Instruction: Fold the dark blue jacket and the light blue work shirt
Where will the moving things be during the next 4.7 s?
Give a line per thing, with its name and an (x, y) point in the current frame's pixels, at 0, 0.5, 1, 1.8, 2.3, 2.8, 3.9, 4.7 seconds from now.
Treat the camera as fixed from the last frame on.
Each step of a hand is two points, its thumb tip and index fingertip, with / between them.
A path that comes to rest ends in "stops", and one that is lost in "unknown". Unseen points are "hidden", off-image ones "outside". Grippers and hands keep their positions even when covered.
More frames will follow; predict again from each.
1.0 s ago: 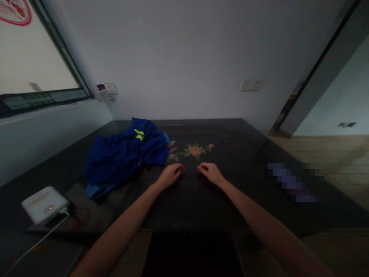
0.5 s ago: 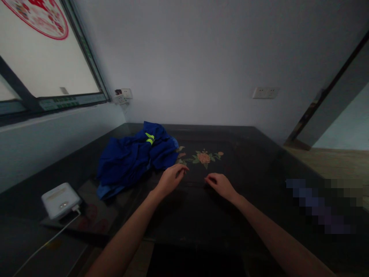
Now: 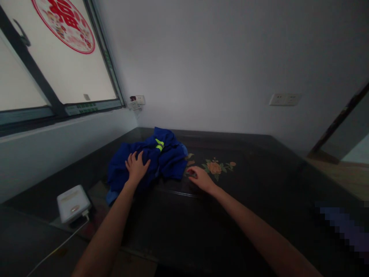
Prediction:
dark blue jacket with reflective stripes: (148, 160) (148, 159) (147, 157) (222, 194) (219, 209) (213, 212) (210, 207) (224, 209)
left hand: (148, 159)/(142, 152) (146, 163)/(146, 157) (127, 149)/(130, 146) unknown
right hand: (190, 179)/(186, 174) (175, 163)/(167, 155) (183, 144)/(175, 140) (275, 183)/(268, 174) (285, 219)/(274, 210) (311, 258)/(291, 236) (248, 206)/(239, 205) (324, 204)/(324, 201)

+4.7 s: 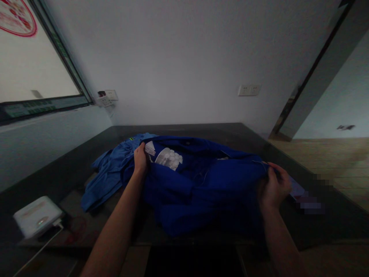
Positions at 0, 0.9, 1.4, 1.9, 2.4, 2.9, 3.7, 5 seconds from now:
dark blue jacket with reflective stripes: (199, 185) (200, 190) (202, 191) (198, 200) (200, 197) (215, 193) (216, 209) (208, 216)
left hand: (145, 143)/(145, 151) (136, 131)/(136, 136) (107, 111)/(114, 122) unknown
right hand: (269, 167)/(270, 165) (256, 189)/(252, 182) (282, 188)/(278, 182) (227, 172)/(222, 160) (241, 161)/(240, 165) unknown

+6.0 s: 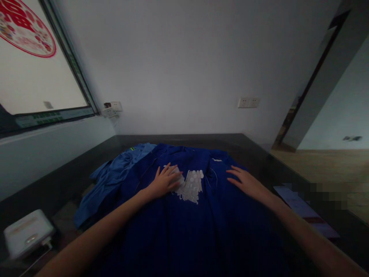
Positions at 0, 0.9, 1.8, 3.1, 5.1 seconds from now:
dark blue jacket with reflective stripes: (196, 212) (204, 211) (204, 212) (199, 213) (185, 224)
left hand: (178, 182)/(182, 173) (171, 178)/(175, 171) (132, 172)/(131, 170) (110, 191)/(110, 187) (63, 176)/(60, 178)
right hand: (227, 180)/(226, 173) (238, 188)/(234, 180) (240, 190)/(236, 183) (220, 241)/(212, 217) (230, 220)/(225, 206)

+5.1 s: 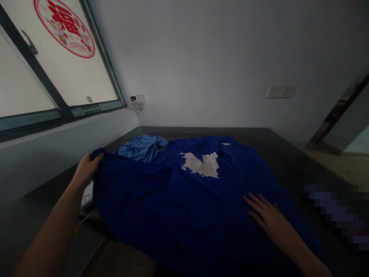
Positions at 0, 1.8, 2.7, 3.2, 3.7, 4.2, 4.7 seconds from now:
dark blue jacket with reflective stripes: (202, 208) (214, 199) (203, 201) (204, 200) (212, 200) (209, 201) (214, 204)
right hand: (247, 212)/(243, 199) (210, 152)/(207, 144) (218, 151)/(218, 143) (228, 151)/(230, 144) (251, 156)/(247, 153) (272, 161)/(270, 158) (217, 154)/(214, 151)

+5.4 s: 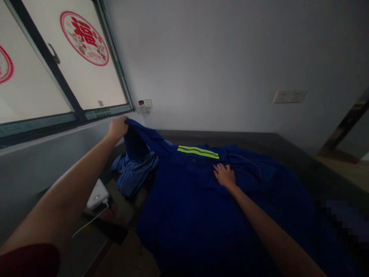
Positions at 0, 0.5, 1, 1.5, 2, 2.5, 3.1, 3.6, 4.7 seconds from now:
right hand: (214, 171)/(213, 166) (214, 167)/(213, 162) (213, 172)/(212, 167) (211, 175)/(211, 171) (214, 195)/(211, 182) (218, 219)/(209, 213) outside/(214, 239) outside outside

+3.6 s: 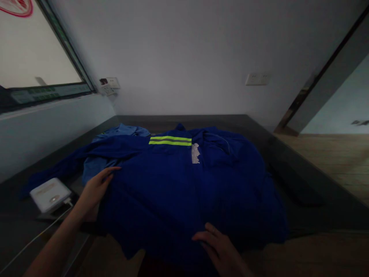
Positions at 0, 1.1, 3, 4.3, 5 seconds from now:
dark blue jacket with reflective stripes: (190, 189) (192, 186) (192, 179) (177, 182) (175, 185)
left hand: (116, 175)/(120, 169) (159, 163)/(164, 157) (225, 136)/(230, 131) (180, 142)/(181, 140) (184, 144)/(180, 132)
right hand: (205, 245)/(191, 241) (238, 236)/(230, 234) (263, 223)/(257, 216) unknown

